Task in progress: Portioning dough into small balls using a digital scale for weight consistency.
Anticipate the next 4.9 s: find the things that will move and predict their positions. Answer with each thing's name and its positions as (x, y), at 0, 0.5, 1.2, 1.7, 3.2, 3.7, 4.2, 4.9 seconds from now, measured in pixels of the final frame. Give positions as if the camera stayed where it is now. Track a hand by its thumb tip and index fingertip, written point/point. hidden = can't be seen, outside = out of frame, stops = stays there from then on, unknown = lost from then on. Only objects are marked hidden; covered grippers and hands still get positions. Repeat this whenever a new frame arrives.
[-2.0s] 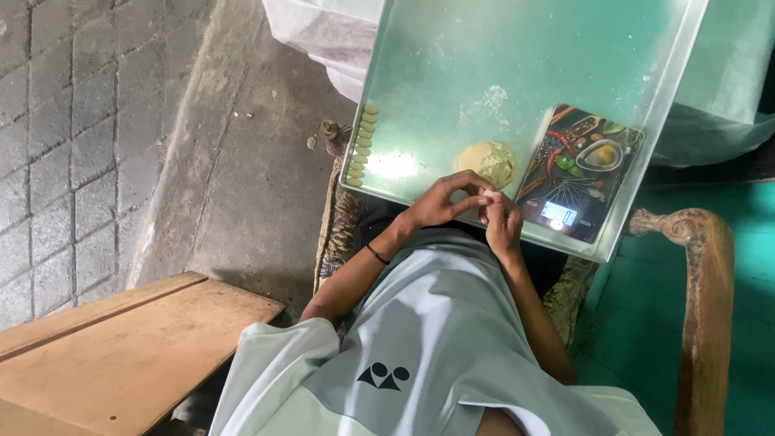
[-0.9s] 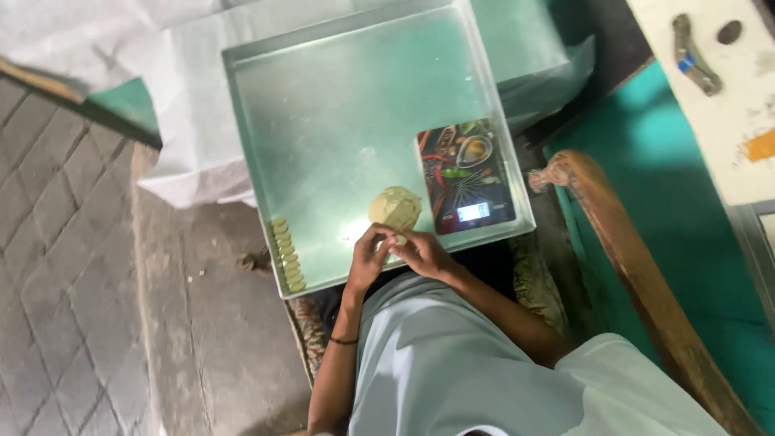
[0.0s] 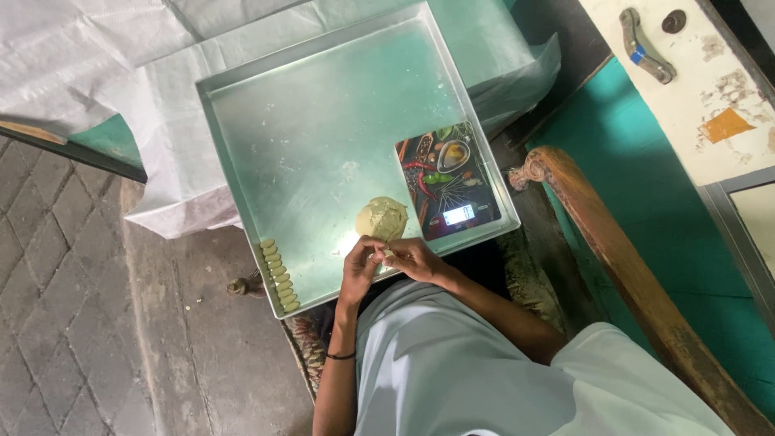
right hand: (382, 260)/(404, 264) (383, 248)/(382, 261) (387, 239)/(393, 253) (387, 248)/(395, 261) (383, 261)/(398, 268) (384, 253)/(396, 267) (382, 257)/(396, 260) (392, 241)/(393, 259)

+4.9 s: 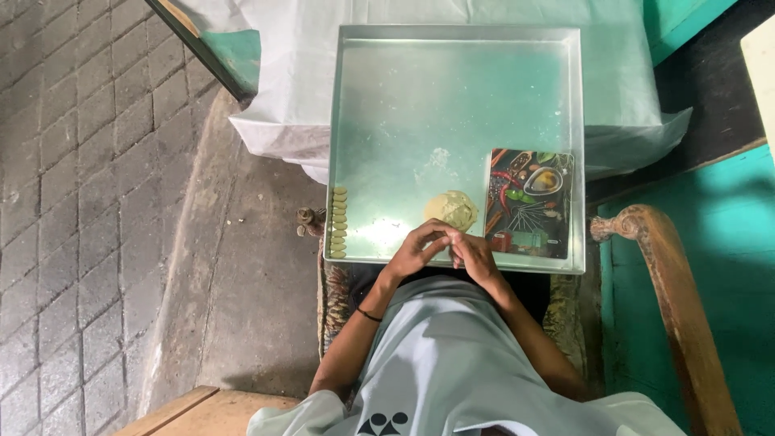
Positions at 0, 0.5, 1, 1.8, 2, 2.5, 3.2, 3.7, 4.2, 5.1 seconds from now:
left hand: (450, 236)/(457, 230) (452, 238)/(449, 227) (454, 237)/(454, 227) (449, 235)/(456, 228) (451, 240)/(454, 232) (448, 237)/(454, 226) (448, 240)/(452, 228) (445, 243)/(455, 231) (440, 238)/(445, 233) (438, 240)/(438, 240)
right hand: (455, 233)/(447, 250) (457, 232)/(448, 247) (455, 230)/(443, 232) (443, 234)/(441, 232) (451, 229)/(443, 234) (446, 231)/(450, 244) (451, 231)/(449, 253) (448, 238)/(445, 251) (440, 242)/(448, 250) (441, 245)/(449, 255)

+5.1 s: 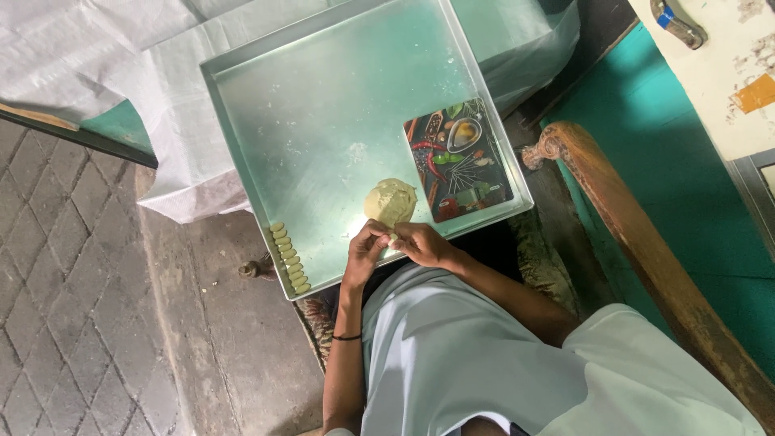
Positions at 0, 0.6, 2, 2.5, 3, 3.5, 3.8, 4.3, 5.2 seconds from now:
right hand: (390, 240)/(403, 244) (392, 227)/(406, 247) (391, 232)/(404, 241) (393, 228)/(409, 245) (394, 224)/(406, 244) (394, 232)/(392, 242) (391, 238)/(405, 241) (387, 226)/(386, 215) (395, 226)/(392, 226)

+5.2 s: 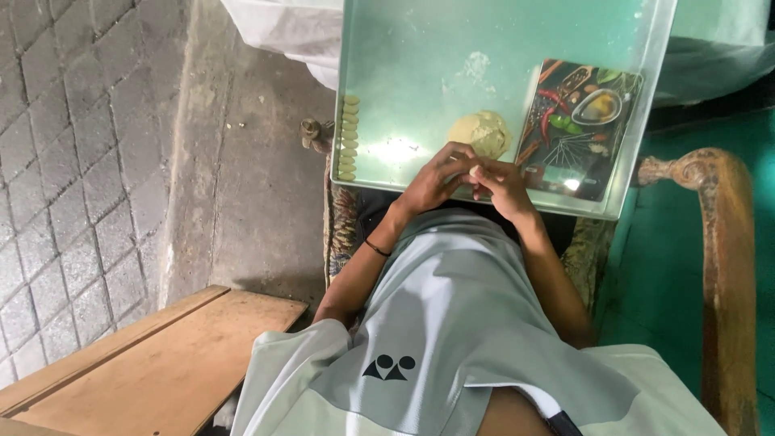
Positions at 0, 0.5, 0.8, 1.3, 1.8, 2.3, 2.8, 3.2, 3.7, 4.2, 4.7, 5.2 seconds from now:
left hand: (476, 177)/(482, 168) (474, 178)/(480, 166) (474, 177)/(478, 167) (473, 173)/(476, 162) (468, 174)/(478, 167) (466, 171)/(473, 165) (468, 182)/(469, 172) (468, 179)/(469, 171) (467, 181)/(467, 174) (470, 177)/(469, 170) stops
right hand: (475, 166)/(467, 164) (471, 167)/(465, 160) (470, 167)/(464, 157) (467, 167)/(465, 163) (463, 174)/(463, 172) (468, 174)/(471, 174) (474, 172)/(469, 172) (476, 165)/(473, 164) (477, 167)/(473, 173) (471, 173)/(469, 168) (462, 173)/(456, 170) (459, 178)/(459, 180)

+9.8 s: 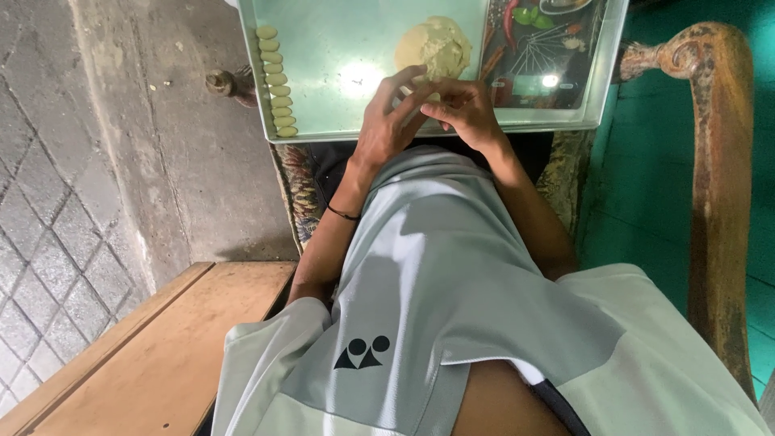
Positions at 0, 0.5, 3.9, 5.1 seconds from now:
small dough piece: (430, 99) (429, 100) hidden (268, 27)
left hand: (431, 104)/(433, 87) (431, 105)/(433, 86) (403, 77)/(394, 52) (428, 90)/(427, 56)
right hand: (422, 108)/(418, 95) (424, 107)/(421, 102) (349, 13)/(342, 1) (433, 55)/(447, 47)

